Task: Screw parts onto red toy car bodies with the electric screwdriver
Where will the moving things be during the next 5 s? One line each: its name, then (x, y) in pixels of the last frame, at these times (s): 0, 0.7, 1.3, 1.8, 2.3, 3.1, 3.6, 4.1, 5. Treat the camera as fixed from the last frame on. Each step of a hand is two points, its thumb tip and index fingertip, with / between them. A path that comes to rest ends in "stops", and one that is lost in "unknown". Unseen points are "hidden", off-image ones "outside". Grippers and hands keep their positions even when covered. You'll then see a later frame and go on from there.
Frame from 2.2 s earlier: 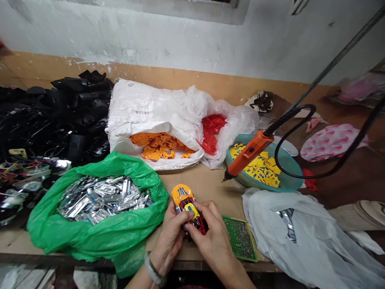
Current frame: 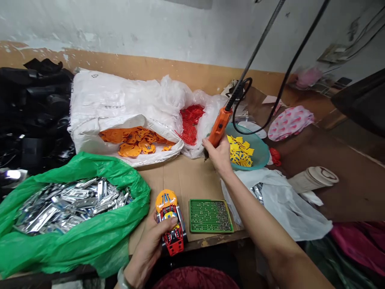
orange electric screwdriver: (219, 128) (224, 179) (222, 180) (222, 180) (238, 166) (220, 173) (219, 180) (219, 180) (227, 180)
red toy car with orange hood: (171, 222) (176, 221) (177, 221) (178, 220) (177, 218) (176, 218) (176, 220) (176, 219) (172, 211)
left hand: (179, 217)/(173, 207) (184, 215)/(178, 207) (184, 216)/(177, 206) (185, 215)/(177, 207) (187, 215)/(178, 204) (187, 214)/(178, 202) (187, 214)/(178, 204) (187, 215)/(179, 203) (178, 205)/(172, 199)
right hand: (204, 140)/(210, 134) (205, 182)/(207, 177) (202, 183)/(205, 178) (202, 183)/(205, 179) (209, 173)/(211, 168) (189, 185)/(191, 178) (186, 191)/(188, 186) (187, 192)/(190, 186) (205, 184)/(208, 179)

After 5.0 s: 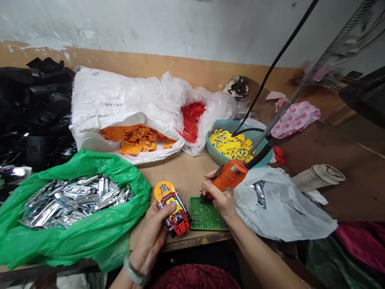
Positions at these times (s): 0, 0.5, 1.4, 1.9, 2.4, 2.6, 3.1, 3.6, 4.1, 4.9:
orange electric screwdriver: (227, 177) (237, 173) (230, 171) (228, 176) (232, 177) (230, 177) (229, 177) (238, 174) (230, 172) (226, 178)
right hand: (206, 181)/(208, 176) (210, 177)/(213, 172) (195, 183)/(198, 176) (190, 189)/(195, 183) (208, 179)/(211, 175) (208, 179)/(211, 175) (207, 181)/(210, 175) (211, 177)/(213, 172) (195, 184)/(197, 176) (189, 192)/(193, 188)

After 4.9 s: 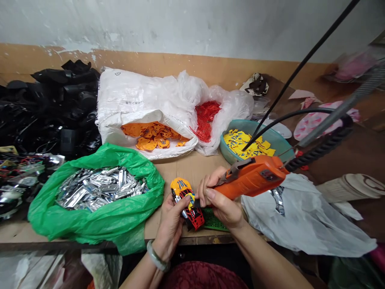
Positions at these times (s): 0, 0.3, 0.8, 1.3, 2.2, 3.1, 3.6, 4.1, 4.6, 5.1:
orange electric screwdriver: (248, 178) (254, 170) (244, 124) stops
red toy car with orange hood: (188, 204) (185, 203) (180, 201) (172, 204) (172, 201) (171, 195) (177, 192) (172, 191) (185, 184) (195, 181)
black toy car chassis: hidden hidden hidden hidden hidden hidden hidden hidden (162, 209) (175, 208)
left hand: (191, 195)/(186, 190) (187, 196)/(184, 187) (179, 198)/(178, 186) (166, 196)/(175, 193) (166, 202)/(170, 191) (169, 199)/(168, 188) (172, 193)/(173, 186) (169, 191)/(173, 188) (154, 199)/(158, 189) (173, 190)/(176, 188)
right hand: (208, 189)/(211, 186) (220, 175)/(220, 168) (196, 206)/(201, 182) (183, 217)/(187, 189) (169, 218)/(173, 186) (176, 205)/(174, 183) (178, 202)/(178, 180) (169, 201)/(170, 180) (190, 178)/(184, 174) (206, 170)/(190, 170)

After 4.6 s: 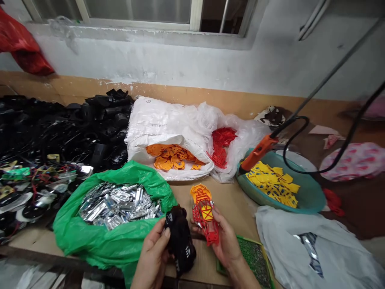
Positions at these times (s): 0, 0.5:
red toy car with orange hood: (205, 214) (216, 212)
black toy car chassis: (180, 239) (190, 240)
left hand: (173, 226)/(175, 215) (189, 218)/(191, 216)
right hand: (210, 208)/(202, 202) (227, 202)/(211, 200)

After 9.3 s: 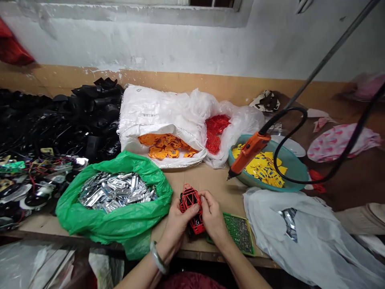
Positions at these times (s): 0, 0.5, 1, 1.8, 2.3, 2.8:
black toy car chassis: (192, 217) (187, 212) (182, 205) (183, 202) (183, 195) (182, 194)
red toy car cage body: (192, 210) (188, 207) (182, 199) (184, 197) (186, 190) (186, 189)
left hand: (199, 203)/(194, 194) (195, 202)/(188, 195) (185, 191)/(184, 191) (189, 190)/(187, 187) (173, 177)/(182, 176) (170, 180)/(181, 175)
right hand: (201, 197)/(196, 198) (197, 195)/(192, 197) (191, 211)/(191, 203) (190, 217)/(193, 204) (193, 207)/(197, 199) (191, 195)/(191, 180)

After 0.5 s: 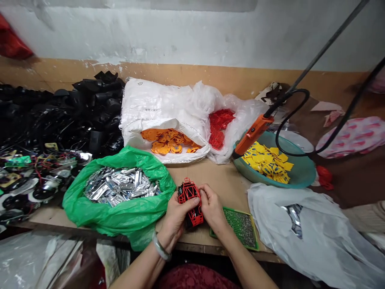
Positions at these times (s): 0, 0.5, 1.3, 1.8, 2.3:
black toy car chassis: (191, 207) (185, 200) (187, 197) (187, 190) (186, 189)
red toy car cage body: (192, 201) (185, 194) (188, 192) (189, 185) (189, 184)
left hand: (199, 197)/(191, 190) (189, 186)/(188, 186) (193, 185)/(191, 182) (176, 172)/(185, 171) (173, 175)/(184, 170)
right hand: (200, 190)/(195, 192) (195, 206)/(195, 198) (194, 212)/(196, 199) (197, 202)/(201, 194) (195, 190)/(195, 175)

